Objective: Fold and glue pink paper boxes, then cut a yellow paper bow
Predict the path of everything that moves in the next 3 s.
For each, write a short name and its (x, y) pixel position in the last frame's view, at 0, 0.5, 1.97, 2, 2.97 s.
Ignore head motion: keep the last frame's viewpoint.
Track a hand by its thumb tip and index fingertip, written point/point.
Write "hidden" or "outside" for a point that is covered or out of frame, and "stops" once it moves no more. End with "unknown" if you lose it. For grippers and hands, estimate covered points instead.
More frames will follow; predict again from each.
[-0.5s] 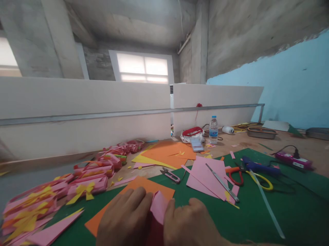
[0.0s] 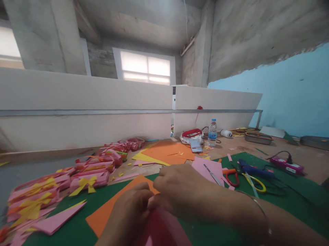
pink paper sheet: (162, 229) (160, 235) (168, 231) (168, 231) (175, 233)
left hand: (150, 205)/(154, 216) (150, 209)/(148, 215) (142, 201)/(138, 216) (142, 202)/(139, 215) (152, 193)/(145, 210)
right hand: (154, 206)/(166, 205) (166, 201)/(166, 204) (156, 198)/(157, 196) (156, 199)/(159, 198) (154, 205)/(152, 205)

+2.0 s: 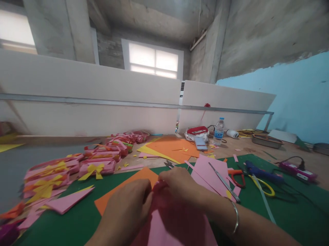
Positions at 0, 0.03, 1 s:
pink paper sheet: (172, 222) (173, 222) (180, 225)
left hand: (148, 192)/(144, 205) (148, 192)/(144, 205) (158, 184)/(151, 200)
right hand: (161, 190)/(162, 188) (161, 191)/(164, 190) (159, 196)/(157, 196)

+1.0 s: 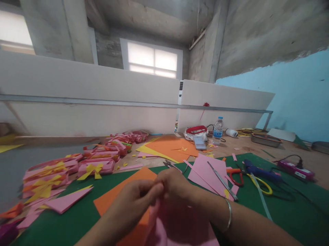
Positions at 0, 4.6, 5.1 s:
pink paper sheet: (177, 224) outside outside
right hand: (157, 196)/(155, 195) (181, 240)/outside (178, 217)/(174, 217)

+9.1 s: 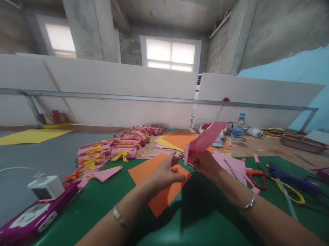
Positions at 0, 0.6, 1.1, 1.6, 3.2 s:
pink paper sheet: (176, 174) (176, 147) (174, 149) (171, 148) (173, 147)
left hand: (185, 175)/(181, 154) (175, 157)/(172, 154) (168, 163)/(169, 153) unknown

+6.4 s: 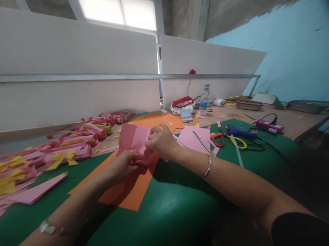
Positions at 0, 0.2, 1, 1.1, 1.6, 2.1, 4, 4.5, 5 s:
pink paper sheet: (136, 142) (137, 140) (128, 134) (130, 135) (132, 134) (129, 131) (137, 124) (140, 133) (143, 135)
left hand: (145, 169)/(146, 169) (143, 160)/(145, 161) (141, 150)/(142, 152) (140, 150)/(141, 151) (139, 149)/(138, 138) (137, 146)/(138, 142) (129, 138)/(120, 130) (144, 147)/(146, 153) (134, 150)/(142, 138)
right hand: (150, 147)/(149, 148) (153, 142)/(155, 118) (146, 149)/(145, 151) (145, 148)/(145, 151) (151, 145)/(152, 148) (141, 150)/(144, 151) unknown

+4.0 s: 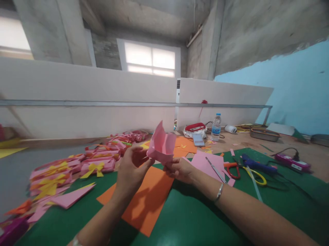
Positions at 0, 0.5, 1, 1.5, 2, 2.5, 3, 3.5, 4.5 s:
pink paper sheet: (161, 146) (161, 154) (165, 156) (167, 160) (165, 158) (155, 153) (159, 156) (164, 154) (168, 146)
left hand: (155, 158)/(148, 150) (164, 168)/(164, 173) (155, 169)/(162, 159) (165, 173)/(172, 167) (163, 171)/(168, 165) (159, 167)/(160, 165) (160, 168)/(165, 163) (164, 169)/(169, 166) (155, 168)/(158, 158)

